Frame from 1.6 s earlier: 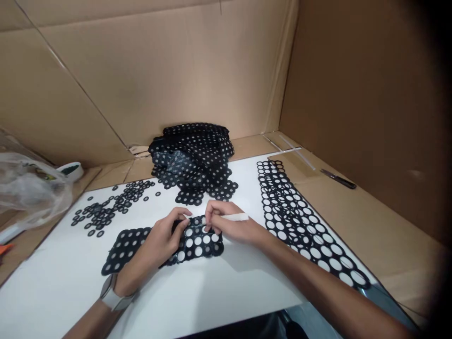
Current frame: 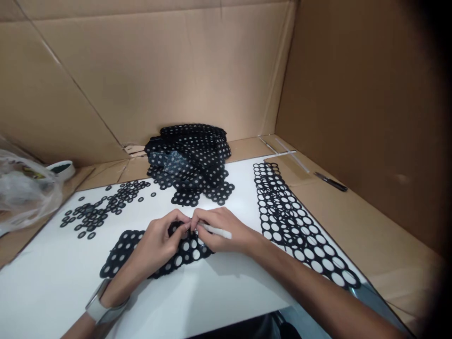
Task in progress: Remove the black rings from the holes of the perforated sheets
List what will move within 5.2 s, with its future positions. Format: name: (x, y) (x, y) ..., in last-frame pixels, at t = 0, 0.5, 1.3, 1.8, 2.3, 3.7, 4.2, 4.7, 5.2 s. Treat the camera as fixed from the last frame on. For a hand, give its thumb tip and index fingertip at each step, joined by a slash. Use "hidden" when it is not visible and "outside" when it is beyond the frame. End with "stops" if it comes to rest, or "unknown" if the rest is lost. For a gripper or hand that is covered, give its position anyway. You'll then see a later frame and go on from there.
white pen-shaped tool: (215, 231) (228, 206) (248, 216) (258, 239) (253, 241) (259, 235) (247, 235) (248, 236) (244, 245)
left hand: (188, 223)/(190, 225) (191, 219)/(193, 216) (214, 220)/(213, 221) (211, 218)/(213, 225) (215, 223)/(213, 226) (212, 224)/(212, 229) (212, 231)/(214, 230) (218, 241)/(220, 246) (215, 242)/(219, 247)
right hand: (202, 228)/(195, 231) (217, 207)/(216, 209) (233, 216)/(236, 209) (238, 234)/(246, 234) (234, 235)/(247, 237) (236, 230)/(252, 236) (217, 245)/(243, 236) (218, 243)/(244, 238) (221, 249)/(241, 250)

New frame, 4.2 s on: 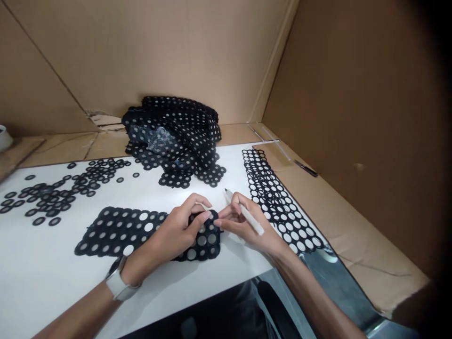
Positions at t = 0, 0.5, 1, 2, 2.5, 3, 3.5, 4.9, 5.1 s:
black perforated sheet: (148, 234) (155, 232) (158, 234) (158, 237) (162, 240) (161, 239) (163, 237) (166, 236) (173, 241)
white pen-shaped tool: (244, 212) (245, 213) (241, 221) (241, 219) (242, 219) (250, 231) (247, 230) (253, 231) (256, 231)
small black ring: hidden hidden hidden (210, 220) hidden hidden hidden (203, 222) (190, 209)
left hand: (208, 211)/(210, 210) (215, 220)/(216, 225) (211, 221)/(214, 226) (202, 220)/(204, 220) (210, 232)/(216, 232) (212, 239)/(217, 241) (212, 239)/(218, 241) (200, 217)/(197, 220) (192, 210)/(189, 212)
right hand: (216, 223)/(238, 214) (217, 221)/(240, 215) (220, 226)/(239, 225) (221, 226)/(238, 223) (216, 227)/(236, 219) (227, 234)/(246, 233) (225, 237)/(244, 234) (226, 231)/(248, 231) (228, 232)/(250, 231)

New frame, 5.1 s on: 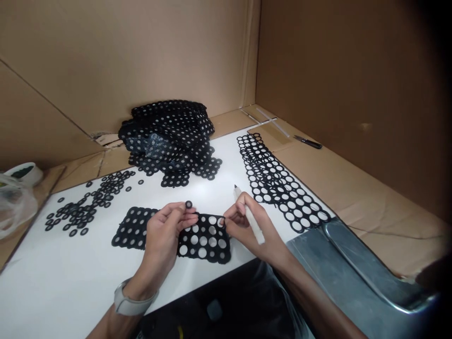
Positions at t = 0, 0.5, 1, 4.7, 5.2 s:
white pen-shaped tool: (249, 215) (245, 217) (245, 216) hidden (238, 218)
small black ring: (189, 204) (191, 209) (188, 209) (87, 292) hidden
left hand: (189, 205)/(188, 207) (187, 204)/(184, 213) (186, 206)/(184, 209) (101, 284)/(96, 274) unknown

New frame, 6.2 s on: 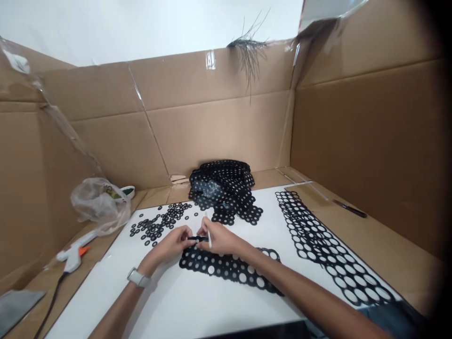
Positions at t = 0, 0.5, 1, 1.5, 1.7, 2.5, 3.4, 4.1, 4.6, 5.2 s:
white pen-shaped tool: (208, 235) (206, 236) (212, 231) (219, 232) (218, 233) (215, 240) stops
left hand: (196, 240)/(191, 240) (190, 241)/(191, 247) (172, 229)/(174, 239) (199, 245)/(200, 239) (196, 241)/(195, 244) (190, 247)/(191, 258) (181, 237)/(182, 240) (191, 233)/(191, 236) (175, 226)/(169, 219) (200, 246)/(204, 243)
right hand: (200, 245)/(205, 233) (198, 245)/(202, 237) (199, 243)/(209, 234) (203, 250)/(214, 233) (201, 251)/(213, 236) (201, 252)/(212, 243) (212, 251)/(217, 240) (214, 253)/(214, 240) (212, 245)/(217, 239) (213, 247)/(214, 240)

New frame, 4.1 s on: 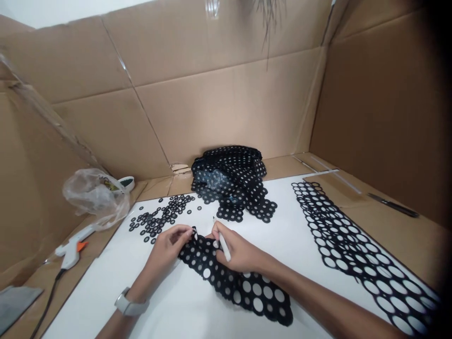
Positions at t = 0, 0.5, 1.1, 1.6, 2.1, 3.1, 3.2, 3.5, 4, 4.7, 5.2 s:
black perforated sheet: (230, 277) (230, 277) (234, 280) (234, 282) (233, 276) (236, 273) (238, 273) (243, 277) (243, 274) (234, 259) (236, 257)
white pen-shaped tool: (222, 240) (227, 239) (223, 242) (227, 240) (231, 238) (232, 238) (234, 237) (240, 237) (242, 236) (244, 230) (248, 230)
left hand: (192, 231)/(193, 233) (173, 223)/(168, 215) (202, 248)/(206, 244) (186, 234)/(188, 238) (184, 233)/(183, 226) (166, 221)/(166, 219) (162, 222)/(160, 214) (209, 235)/(216, 225) (225, 243)/(219, 249) (176, 213)/(172, 206) (228, 239)/(233, 231)
right hand: (219, 255)/(219, 241) (216, 247)/(222, 240) (217, 251)/(218, 243) (214, 248)/(221, 242) (218, 250)/(226, 237) (219, 249)/(228, 235) (224, 253)/(229, 235) (232, 254)/(233, 236) (230, 251)/(237, 236) (232, 246)/(241, 230) (234, 249)/(241, 231)

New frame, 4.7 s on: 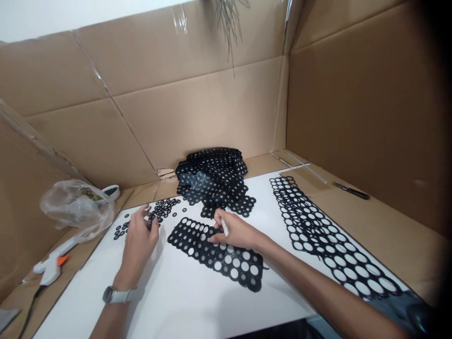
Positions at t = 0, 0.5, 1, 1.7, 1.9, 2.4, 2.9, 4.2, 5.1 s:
black perforated sheet: (215, 252) (216, 251) (207, 246) (204, 243) (203, 244) (207, 246) (207, 241) (203, 241) (206, 244)
white pen-shaped tool: (224, 225) (226, 225) (228, 221) (227, 225) (228, 226) (227, 228) (237, 221) (239, 218) (235, 227)
left hand: (159, 215)/(156, 209) (208, 235)/(215, 228) (187, 227)/(192, 223) (180, 216)/(174, 208) (210, 230)/(203, 238) (204, 230)/(203, 243) (172, 216)/(165, 210) (162, 210)/(166, 219) (217, 236)/(217, 249)
right hand: (213, 241)/(220, 225) (214, 243)/(220, 226) (210, 237)/(223, 224) (219, 236)/(224, 225) (220, 236)/(225, 226) (218, 239)/(222, 230) (224, 235)/(233, 223) (226, 231)/(234, 221) (223, 240)/(230, 228)

